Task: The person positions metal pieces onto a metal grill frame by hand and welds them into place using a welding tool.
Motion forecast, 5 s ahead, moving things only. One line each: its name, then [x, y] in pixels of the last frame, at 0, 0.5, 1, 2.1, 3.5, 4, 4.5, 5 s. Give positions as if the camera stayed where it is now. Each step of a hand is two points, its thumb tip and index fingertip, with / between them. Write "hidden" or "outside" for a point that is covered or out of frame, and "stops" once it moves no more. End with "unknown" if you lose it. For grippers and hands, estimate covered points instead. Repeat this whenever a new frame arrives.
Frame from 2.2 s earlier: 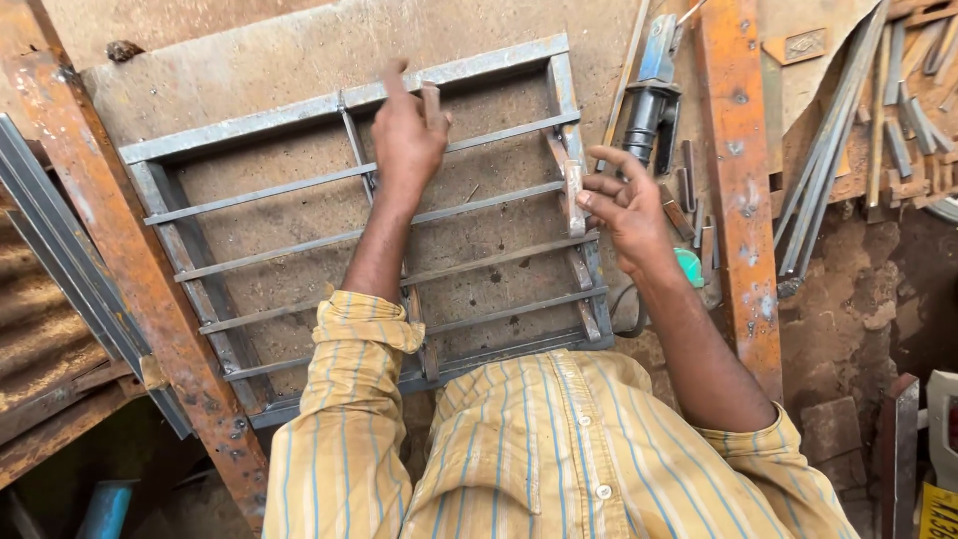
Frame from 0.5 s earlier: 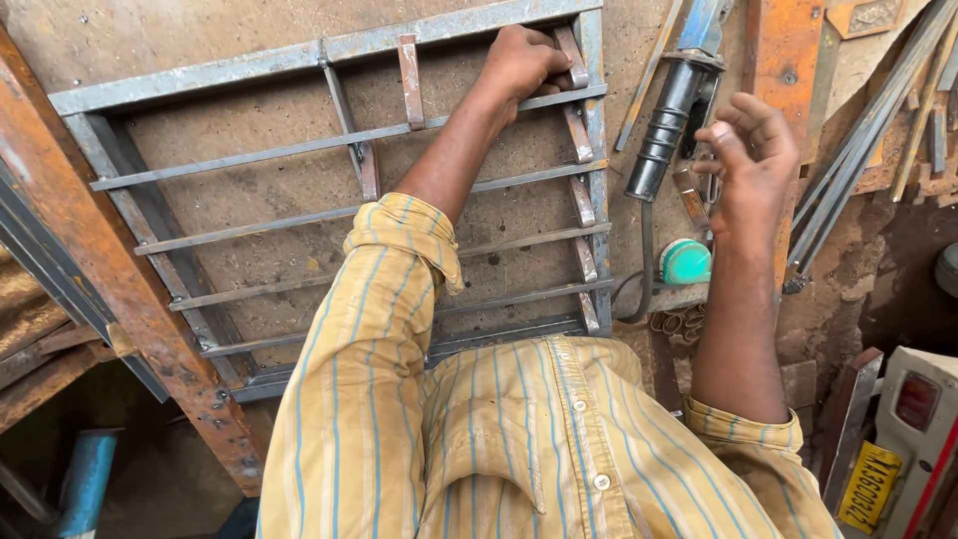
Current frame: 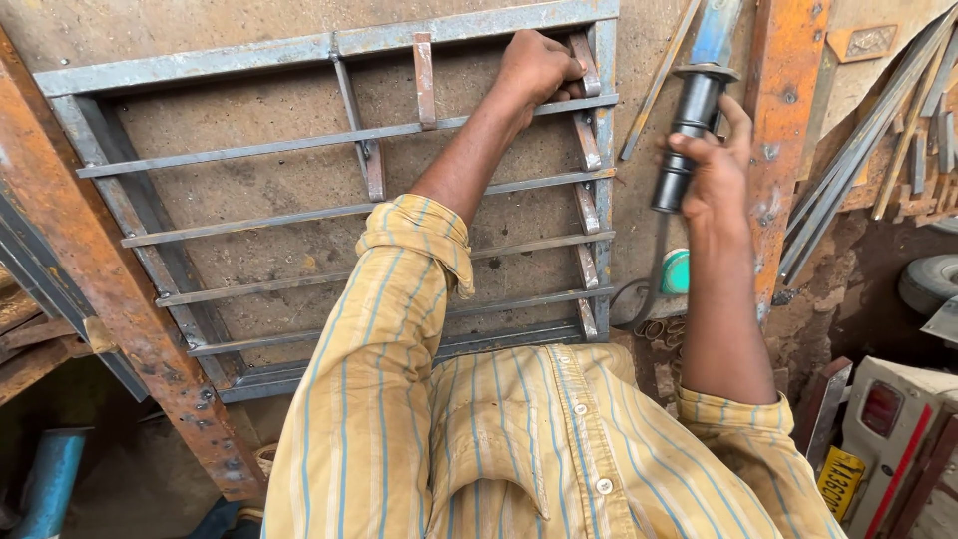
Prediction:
small rusty oval metal piece: [585, 64] [591, 64] [595, 66] hidden [613, 62] [603, 58] [589, 67] [589, 67]
black and blue welding electrode holder: [699, 96] [805, 180] [894, 267] [684, 111] [714, 125] [738, 243] [695, 254] [738, 295]
left hand: [578, 70]/[581, 75] [582, 69]/[583, 73] [587, 68]/[588, 70] [623, 42]/[612, 61] [608, 58]/[602, 60] [599, 58]/[582, 61] [597, 57]/[574, 72] [376, 99]/[354, 101]
right hand: [673, 138]/[725, 95] [788, 217]/[813, 160] [917, 288]/[871, 221] [657, 158]/[706, 81] [692, 155]/[711, 101] [783, 277]/[708, 240] [742, 298]/[670, 263] [781, 333]/[721, 305]

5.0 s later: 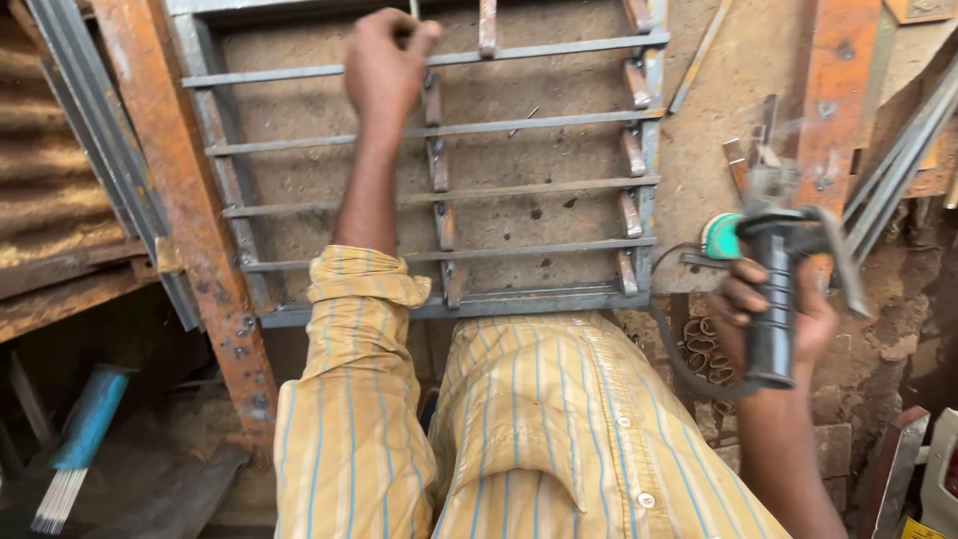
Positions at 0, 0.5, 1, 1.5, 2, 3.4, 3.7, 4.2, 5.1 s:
small rusty oval metal piece: [488, 22] [478, 17] [418, 46] [418, 47] [419, 39] [431, 56] [430, 57] [427, 40] [420, 10]
black and blue welding electrode holder: [775, 258] [863, 310] [763, 118] [693, 67] [739, 79] [485, 69] [488, 69] [491, 71] [671, 39]
left hand: [442, 28]/[423, 32] [483, 46]/[462, 47] [423, 57]/[402, 60] [425, 55]/[396, 57] [427, 39]/[397, 51] [440, 57]/[406, 56] [437, 59]/[408, 58] [440, 55]/[406, 46] [434, 25]/[410, 33]
right hand: [821, 265]/[756, 243] [918, 342]/[851, 301] [836, 154]/[748, 137] [749, 76]/[686, 88] [789, 90]/[733, 96] [477, 86]/[497, 38] [478, 84]/[494, 41] [485, 75]/[492, 43] [721, 52]/[653, 49]

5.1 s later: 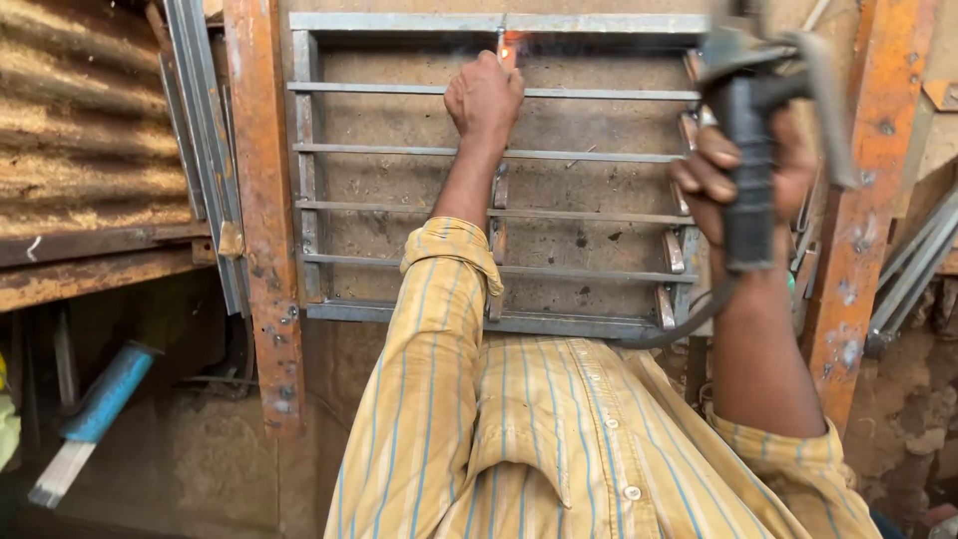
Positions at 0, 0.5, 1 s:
black and blue welding electrode holder: [742, 105] [902, 297] [908, 390]
left hand: [516, 71]/[493, 75] [519, 62]/[497, 70] [542, 130]/[519, 116]
right hand: [789, 121]/[725, 112] [939, 337]/[871, 285] [933, 419]/[883, 360]

